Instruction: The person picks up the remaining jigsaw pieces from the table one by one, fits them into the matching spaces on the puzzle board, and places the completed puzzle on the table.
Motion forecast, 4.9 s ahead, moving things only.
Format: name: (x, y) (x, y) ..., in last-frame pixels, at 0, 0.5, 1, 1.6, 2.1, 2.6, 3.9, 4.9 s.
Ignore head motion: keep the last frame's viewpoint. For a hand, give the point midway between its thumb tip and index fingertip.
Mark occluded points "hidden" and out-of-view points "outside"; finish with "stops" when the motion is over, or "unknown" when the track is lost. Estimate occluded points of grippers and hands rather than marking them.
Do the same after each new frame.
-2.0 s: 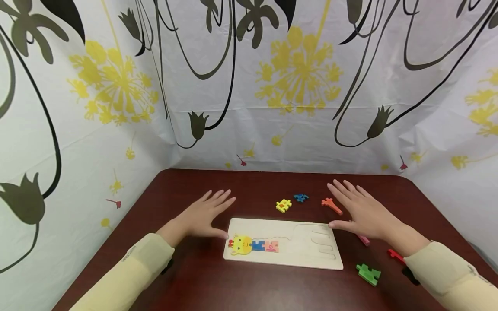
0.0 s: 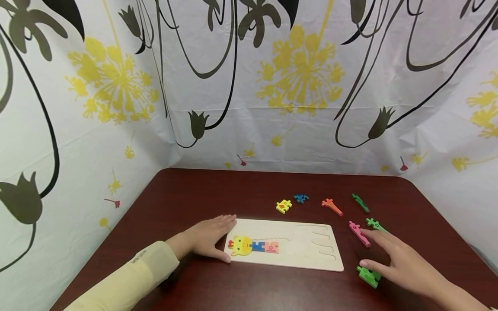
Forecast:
light green square jigsaw piece: (368, 276) (368, 276) (368, 276) (368, 276) (368, 276) (369, 275) (353, 248) (308, 238)
right hand: (365, 247) (371, 259) (377, 271) (378, 279) (377, 280) (377, 279) (360, 251) (316, 241)

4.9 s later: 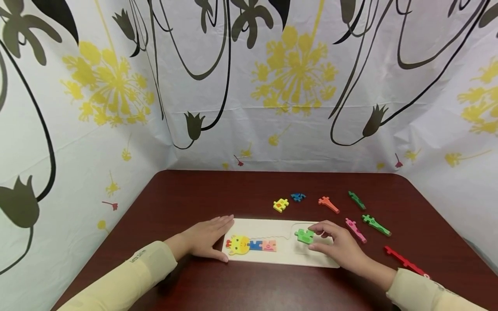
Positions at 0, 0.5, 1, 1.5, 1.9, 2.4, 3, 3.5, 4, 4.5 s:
light green square jigsaw piece: (304, 236) (291, 236) (285, 240) (283, 243) stops
right hand: (312, 238) (299, 237) (292, 241) (290, 244) (289, 245) (289, 247) (289, 246) (289, 247) (289, 246) (293, 240)

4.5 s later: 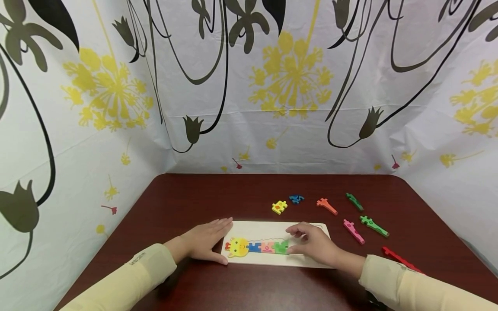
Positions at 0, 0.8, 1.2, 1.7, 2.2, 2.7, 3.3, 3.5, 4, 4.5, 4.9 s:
right hand: (291, 241) (319, 232) (338, 230) (367, 230) (396, 238) (412, 251) (420, 265) (421, 268) (419, 272) stops

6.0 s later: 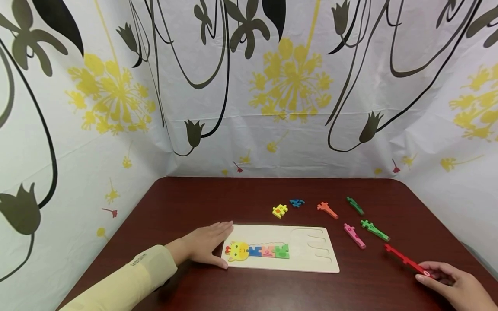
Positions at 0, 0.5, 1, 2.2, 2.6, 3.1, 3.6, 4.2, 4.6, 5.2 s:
long red jigsaw piece: (409, 261) (399, 248) (381, 231) (337, 217) (321, 219) (307, 222) (297, 223) (285, 227) (278, 227) (271, 233)
right hand: (422, 269) (414, 256) (395, 241) (351, 226) (335, 228) (320, 230) (311, 231) (300, 232) (293, 233) (285, 236)

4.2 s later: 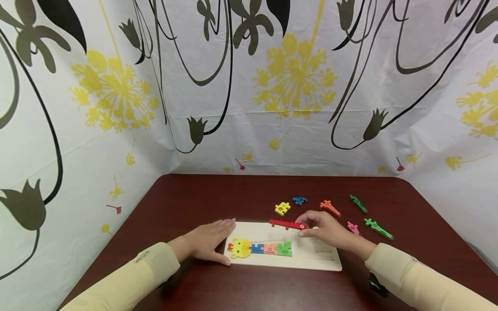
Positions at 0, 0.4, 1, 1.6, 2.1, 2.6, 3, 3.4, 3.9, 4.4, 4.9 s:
long red jigsaw piece: (288, 225) (281, 225) (274, 231) (270, 236) (269, 239) stops
right hand: (302, 230) (296, 230) (288, 234) (284, 239) stops

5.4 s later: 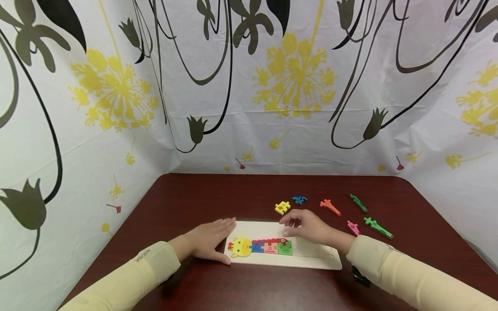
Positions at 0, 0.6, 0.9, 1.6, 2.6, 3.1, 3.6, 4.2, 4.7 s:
right hand: (287, 229) (298, 219) (304, 213) (297, 207) (290, 210) stops

